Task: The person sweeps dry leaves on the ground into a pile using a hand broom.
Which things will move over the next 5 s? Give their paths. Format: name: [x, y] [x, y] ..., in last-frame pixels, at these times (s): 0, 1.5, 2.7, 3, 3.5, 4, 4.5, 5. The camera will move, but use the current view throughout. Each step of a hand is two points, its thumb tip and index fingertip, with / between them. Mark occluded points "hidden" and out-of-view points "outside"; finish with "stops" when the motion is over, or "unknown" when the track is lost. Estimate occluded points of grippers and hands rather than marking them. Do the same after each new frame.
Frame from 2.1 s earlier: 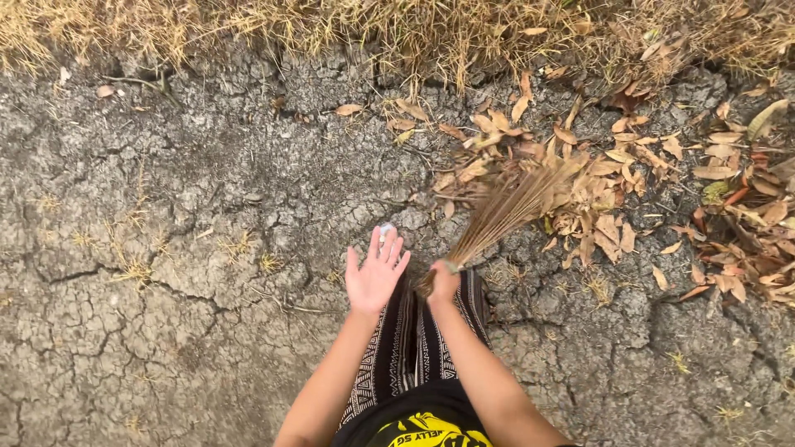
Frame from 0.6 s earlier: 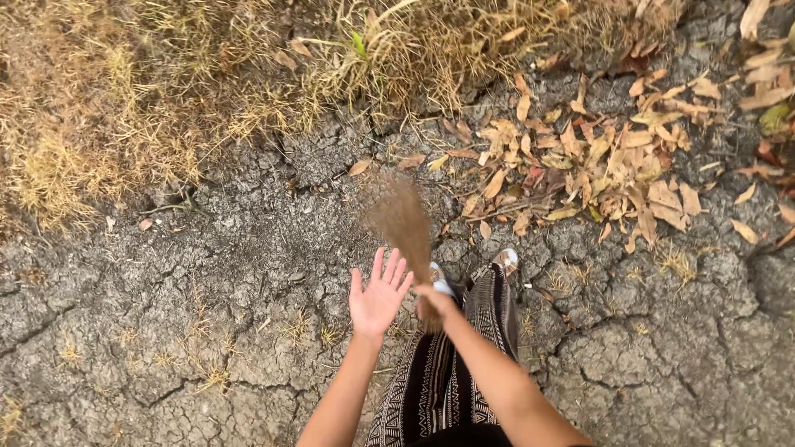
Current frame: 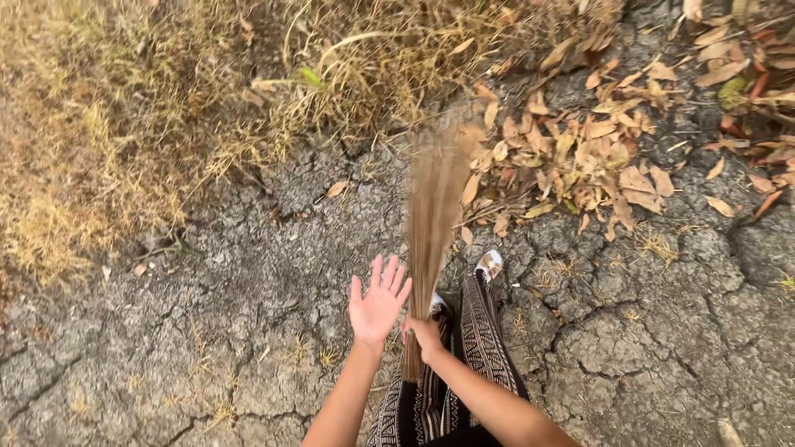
brown stick hand broom: [429, 236] [548, 250] [480, 264] [537, 235] [545, 224] [498, 267] [664, 201] [550, 186]
pile of dry leaves: [571, 155] [639, 144] [662, 167] [648, 163] [644, 157] [644, 157] [690, 132] [728, 118]
left hand: [354, 275]/[379, 254] [451, 241]/[481, 237] [437, 246]/[467, 237] [438, 256]/[468, 245] [433, 252]/[464, 239] [462, 239]/[493, 230] [505, 226]/[537, 218] [473, 197]/[506, 185]
right hand: [405, 328]/[406, 323] [528, 301]/[527, 302] [476, 307]/[473, 308] [499, 292]/[501, 292] [502, 308]/[511, 295] [498, 308]/[495, 310] [596, 272]/[609, 267] [520, 281]/[533, 263]

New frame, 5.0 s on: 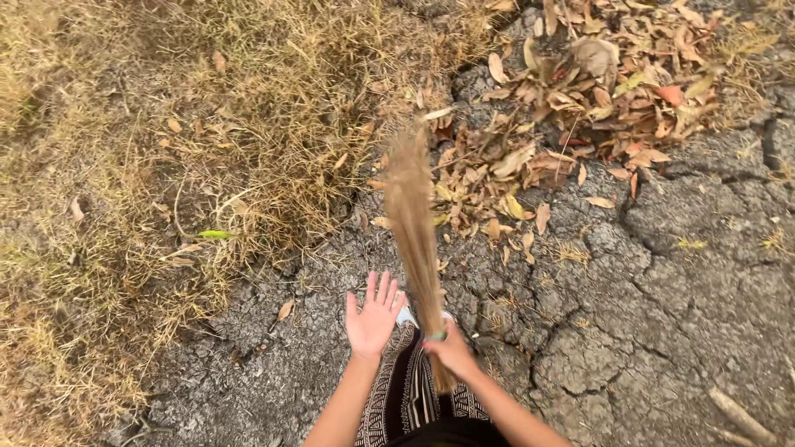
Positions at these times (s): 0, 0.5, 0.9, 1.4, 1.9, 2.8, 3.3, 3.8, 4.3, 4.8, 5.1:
brown stick hand broom: [419, 255] [450, 253] [465, 235] [371, 265] [406, 253] [409, 276] [488, 223] [486, 213] [445, 228] [504, 186] [449, 204]
pile of dry leaves: [497, 168] [487, 168] [481, 168] [481, 168] [481, 168] [481, 168] [508, 149] [517, 133] [517, 133] [530, 111] [543, 100]
left hand: [348, 291]/[373, 271] [324, 276]/[349, 257] [314, 268]/[341, 248] [292, 271]/[316, 248] [301, 268]/[325, 251] [352, 229]/[378, 216] [377, 226]/[403, 218] [376, 220]/[401, 211] [378, 219]/[402, 210] [378, 211]/[403, 201] [381, 206]/[405, 196]
right hand: [426, 344]/[433, 322] [437, 294]/[444, 294] [422, 304]/[432, 296] [379, 327]/[382, 315] [414, 293]/[417, 295] [422, 312]/[421, 315] [467, 277]/[469, 277] [461, 290]/[463, 289] [443, 265]/[443, 268] [475, 253]/[479, 250] [451, 277]/[453, 272]

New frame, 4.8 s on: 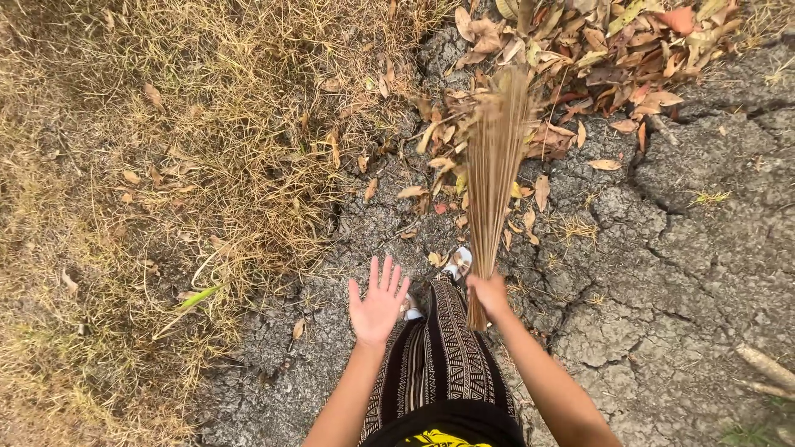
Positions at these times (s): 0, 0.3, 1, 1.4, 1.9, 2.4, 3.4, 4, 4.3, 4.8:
brown stick hand broom: [489, 199] [431, 234] [555, 147] [476, 214] [443, 239] [454, 249] [525, 197] [472, 310] [483, 319] [480, 320]
pile of dry leaves: [503, 124] [517, 108] [529, 103] [534, 101] [534, 101] [534, 101] [536, 110] [536, 120] stops
left hand: [350, 278]/[376, 257] [351, 271]/[377, 250] [377, 250]/[405, 230] [374, 252]/[399, 231] [340, 285]/[366, 261] [340, 324]/[368, 302] [408, 315]/[436, 294] [417, 340]/[440, 311] [395, 359]/[416, 329] [387, 403]/[409, 369]
right hand: [468, 282]/[473, 276] [446, 320]/[448, 309] [524, 226]/[536, 227] [474, 299]/[474, 288] [446, 283]/[452, 282] [442, 340]/[456, 321] [527, 271]/[531, 261] [504, 385]/[502, 370] [504, 361]/[506, 358] [504, 411]/[503, 391]

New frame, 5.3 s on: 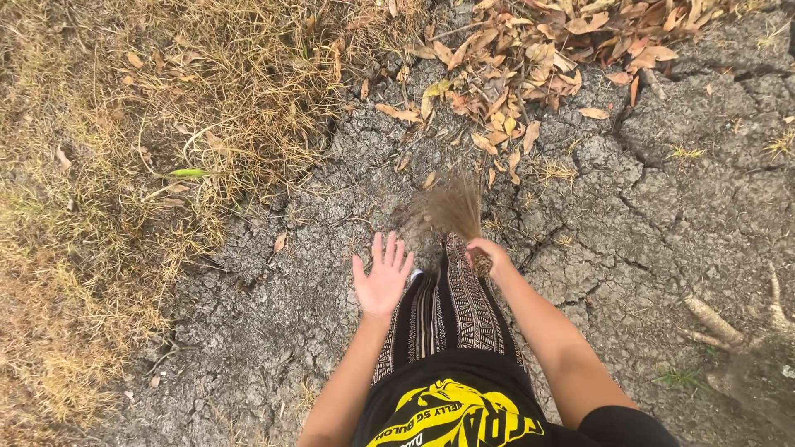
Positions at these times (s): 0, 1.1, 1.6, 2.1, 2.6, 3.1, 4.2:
brown stick hand broom: [461, 217] [470, 152] [495, 98] [451, 144] [459, 108] [445, 110] [566, 17]
pile of dry leaves: [534, 52] [555, 13] outside [577, 4] stops
left hand: [352, 254]/[378, 233] [384, 209]/[408, 188] [390, 170]/[416, 148] [366, 149]/[392, 133] [351, 114]/[381, 98] [364, 78]/[396, 69] [452, 1]/[483, 13]
right hand: [465, 247]/[468, 247] [480, 187]/[479, 186] [479, 204]/[480, 190] [449, 175]/[451, 176] [446, 185]/[452, 182] [457, 148]/[458, 149] [517, 109]/[520, 117]

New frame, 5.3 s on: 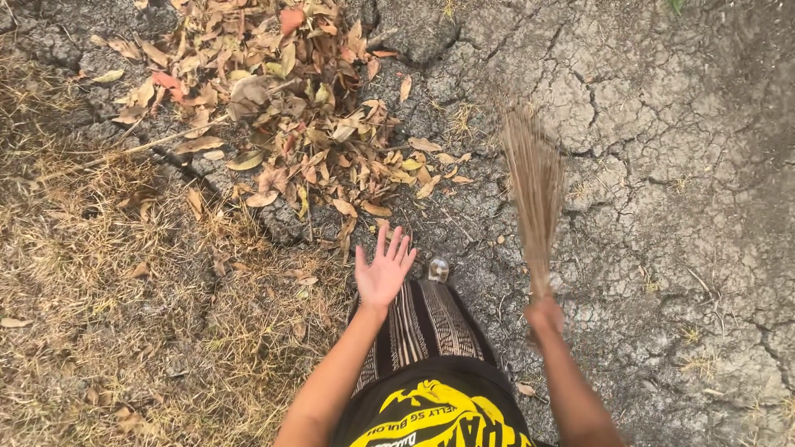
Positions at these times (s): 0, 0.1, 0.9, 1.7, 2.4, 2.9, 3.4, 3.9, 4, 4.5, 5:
brown stick hand broom: [537, 217] [495, 238] [419, 201] [371, 220] [415, 269] [349, 234] [445, 198] [362, 189] [356, 185] [451, 132] [381, 136]
pile of dry leaves: [286, 106] [286, 106] [296, 108] [277, 113] [272, 130] [267, 130] [263, 110] [265, 89] [262, 76] [269, 45] [269, 33]
left hand: [357, 244]/[385, 226] [355, 245]/[380, 225] [360, 247]/[384, 227] [333, 264]/[355, 241] [306, 275]/[326, 248] [298, 280]/[317, 252] [316, 263]/[336, 237] [323, 236]/[346, 212] [322, 224]/[345, 200] [341, 164]/[364, 141] [348, 145]/[371, 123]
right hand: [530, 309]/[542, 301] [483, 297]/[496, 282] [472, 294]/[470, 257] [413, 291]/[413, 261] [416, 314]/[424, 310] [392, 296]/[390, 280] [453, 269]/[461, 253] [416, 244]/[410, 230] [434, 250]/[420, 222] [469, 210]/[475, 189] [445, 190]/[430, 166]

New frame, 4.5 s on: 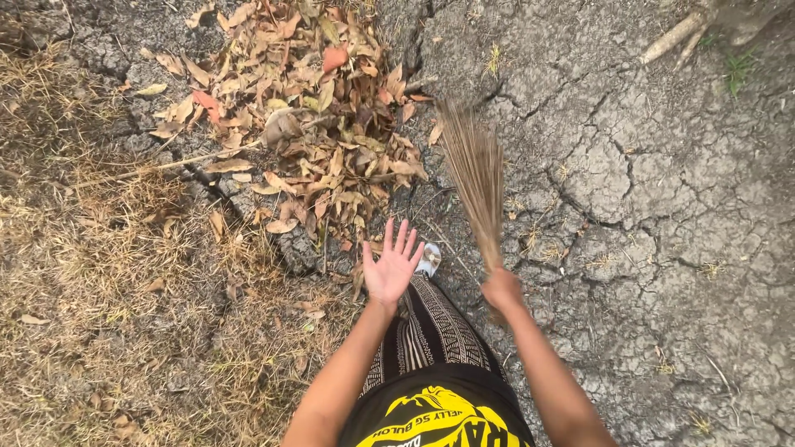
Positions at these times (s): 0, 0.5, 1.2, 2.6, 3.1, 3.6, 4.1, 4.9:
brown stick hand broom: [479, 205] [407, 202] [488, 134] [499, 46] [470, 12] outside [428, 5] outside
pile of dry leaves: [308, 118] [309, 107] [293, 104] [293, 104] [293, 104] [293, 104] [287, 8] outside
left hand: [363, 239]/[390, 218] [373, 219]/[399, 198] [371, 176]/[398, 158] [372, 82]/[404, 69] [394, 33]/[423, 12] [403, 10]/outside [384, 11]/outside outside
right hand: [487, 289]/[495, 265] [466, 268]/[453, 237] [533, 228]/[533, 184] [579, 106]/[558, 81] [521, 41]/[516, 42] outside [480, 48]/[476, 50] outside

